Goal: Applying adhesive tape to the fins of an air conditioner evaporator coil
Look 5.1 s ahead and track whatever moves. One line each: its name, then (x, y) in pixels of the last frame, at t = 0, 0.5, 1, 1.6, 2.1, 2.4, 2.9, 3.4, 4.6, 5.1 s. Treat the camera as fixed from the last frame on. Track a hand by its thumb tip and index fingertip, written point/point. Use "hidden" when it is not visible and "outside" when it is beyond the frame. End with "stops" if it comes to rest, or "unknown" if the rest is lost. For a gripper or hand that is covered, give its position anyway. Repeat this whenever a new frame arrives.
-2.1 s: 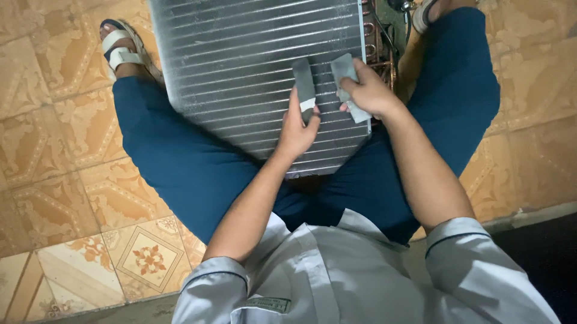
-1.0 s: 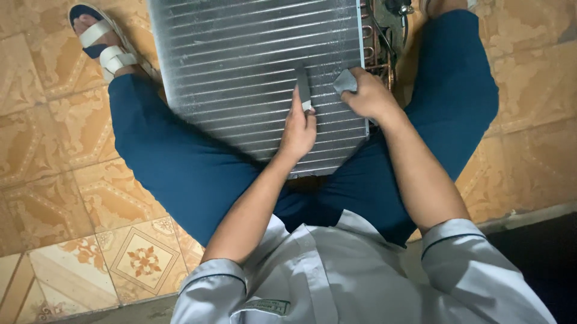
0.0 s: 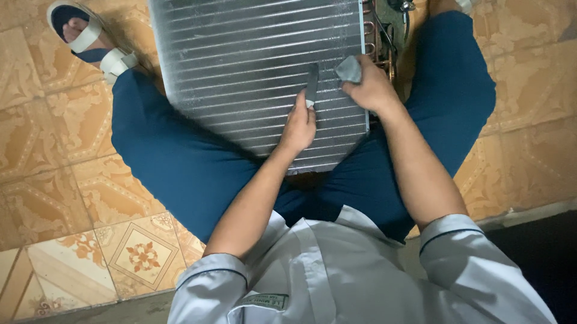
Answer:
wide silver tape strip: (351, 73) (347, 74) (351, 73) (352, 73) (351, 73) (345, 75) (350, 77) (349, 79) (348, 88) (351, 95)
right hand: (350, 89)/(356, 60) (345, 81)/(348, 56) (351, 83)/(354, 59) (354, 81)/(359, 59) (350, 83)/(351, 59) (343, 87)/(345, 60) (349, 88)/(342, 63) (346, 83)/(341, 66) (343, 87)/(346, 74) (340, 90)/(344, 78)

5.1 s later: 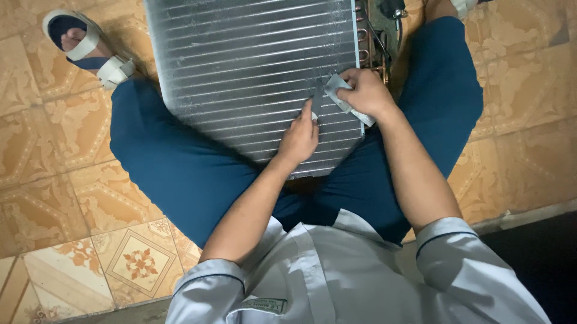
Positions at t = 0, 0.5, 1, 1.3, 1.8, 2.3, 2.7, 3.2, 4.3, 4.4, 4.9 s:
narrow silver tape strip: (316, 103) (317, 102) (316, 102) (317, 101) (318, 102) (301, 91) (304, 94) (313, 99) (318, 101) stops
wide silver tape strip: (348, 100) (347, 101) (347, 101) (347, 100) (347, 100) (351, 88) (351, 92) (350, 96) stops
left hand: (313, 125)/(311, 102) (314, 127)/(310, 103) (316, 128)/(312, 108) (315, 125)/(313, 112) (316, 122)/(318, 109) (303, 112)/(302, 98) (305, 115)/(303, 103) (313, 122)/(310, 100) stops
right hand: (337, 95)/(341, 83) (337, 96)/(339, 83) (336, 96)/(338, 82) (337, 95)/(337, 83) (337, 94)/(334, 81) (347, 78)/(350, 63) (346, 83)/(346, 72) (341, 87)/(343, 77) stops

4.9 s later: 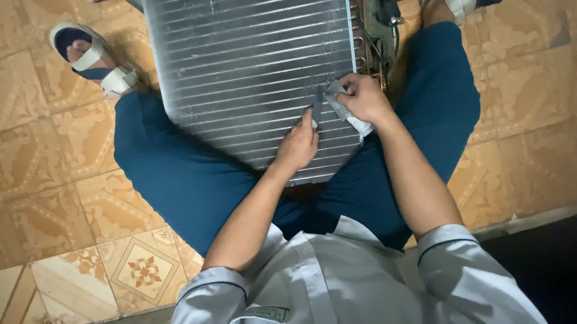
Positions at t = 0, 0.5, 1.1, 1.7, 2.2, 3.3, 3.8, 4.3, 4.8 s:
narrow silver tape strip: (316, 110) (315, 110) (318, 113) (302, 107) (302, 108) (291, 115) stops
wide silver tape strip: (347, 108) (345, 110) (344, 114) (349, 91) (344, 89) (330, 109) (327, 108) (324, 112) (324, 112)
left hand: (312, 136)/(309, 112) (313, 135)/(310, 112) (314, 133)/(313, 112) (305, 128)/(296, 107) (306, 134)/(294, 100) (297, 141)/(277, 114) (311, 176)/(296, 120) stops
right hand: (337, 100)/(340, 87) (333, 101)/(337, 89) (333, 102)/(333, 91) (346, 83)/(346, 72) (337, 108)/(347, 75) (325, 129)/(342, 108) (322, 165)/(321, 104) (331, 172)/(316, 116) (331, 174)/(315, 114)

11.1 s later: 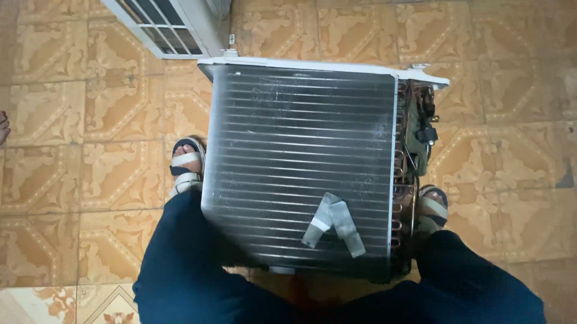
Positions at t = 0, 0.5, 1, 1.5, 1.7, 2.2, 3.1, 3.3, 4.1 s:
narrow silver tape strip: (319, 221) (319, 221) (319, 221) (319, 221) (320, 213) (330, 207) (336, 213) stops
wide silver tape strip: (347, 229) (347, 229) (347, 229) (347, 229) (344, 225) (391, 212) (368, 198) (368, 199) (368, 192)
left hand: (161, 308)/(152, 302) (158, 316)/(150, 311) (192, 282)/(169, 247) (300, 224)/(301, 216) (314, 227)/(318, 218) (311, 219)/(310, 209) (320, 225)/(326, 211) (322, 226)/(326, 214) (324, 219)/(322, 211)

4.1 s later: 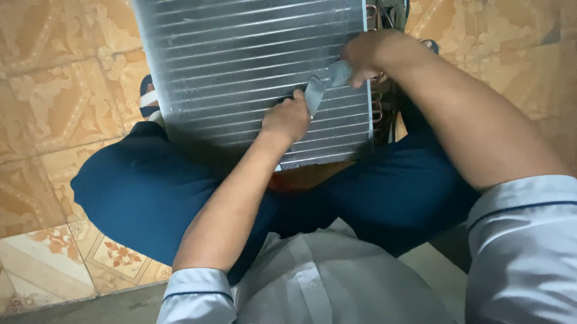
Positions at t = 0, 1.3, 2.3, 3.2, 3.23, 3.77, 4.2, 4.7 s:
narrow silver tape strip: (312, 99) (296, 114) stops
left hand: (300, 112)/(298, 107) (285, 246)/(289, 232) (295, 255)/(300, 260) (289, 234)/(292, 226) (289, 236)/(292, 228) (281, 258)/(283, 251) (287, 257)/(292, 249) (288, 247)/(291, 241)
right hand: (364, 89)/(356, 72) (346, 230)/(339, 220) (325, 237)/(307, 245) (319, 217)/(309, 222) (317, 223)/(308, 222) (310, 242)/(315, 241) (327, 246)/(324, 238) (313, 234)/(306, 228)

